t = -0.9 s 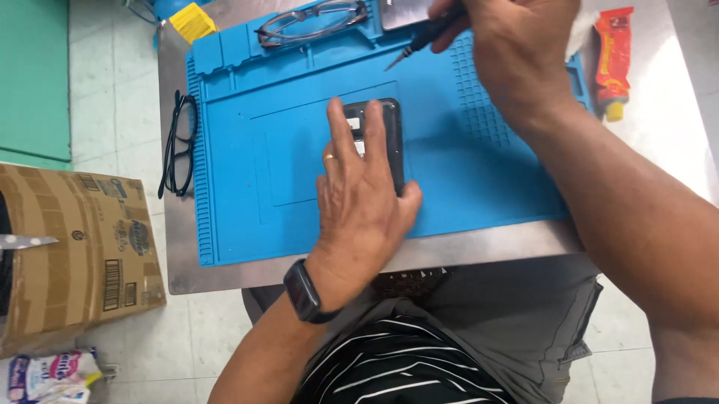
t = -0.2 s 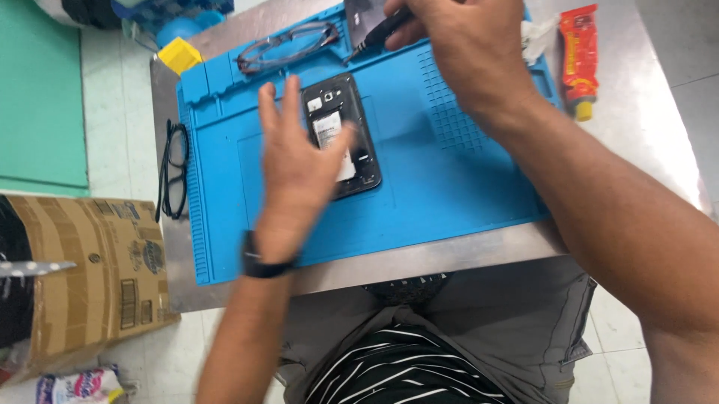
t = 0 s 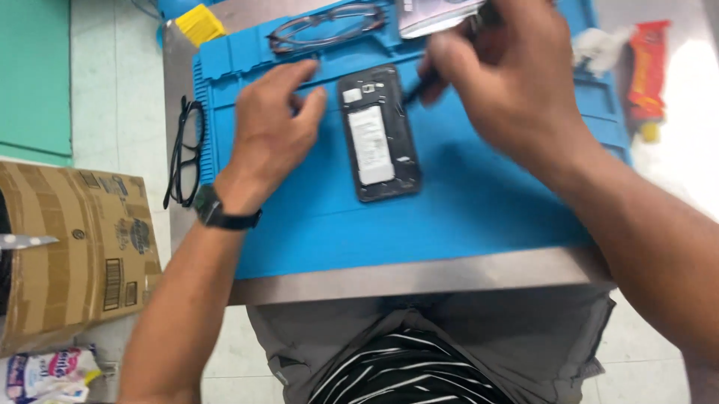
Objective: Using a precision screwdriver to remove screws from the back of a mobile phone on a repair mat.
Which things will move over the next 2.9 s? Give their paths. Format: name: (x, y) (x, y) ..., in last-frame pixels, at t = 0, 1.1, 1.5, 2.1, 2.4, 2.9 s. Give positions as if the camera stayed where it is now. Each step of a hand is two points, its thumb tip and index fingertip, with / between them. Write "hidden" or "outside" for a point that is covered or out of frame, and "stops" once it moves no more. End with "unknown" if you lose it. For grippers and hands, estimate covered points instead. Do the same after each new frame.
black precision screwdriver: (438, 70) (406, 173) (386, 178) (386, 163) (382, 173) (352, 176)
right hand: (438, 47)/(443, 29) (408, 166)/(410, 159) (408, 173)/(378, 165) (365, 160)/(364, 143) (378, 157)/(363, 156) (360, 167)/(354, 167)

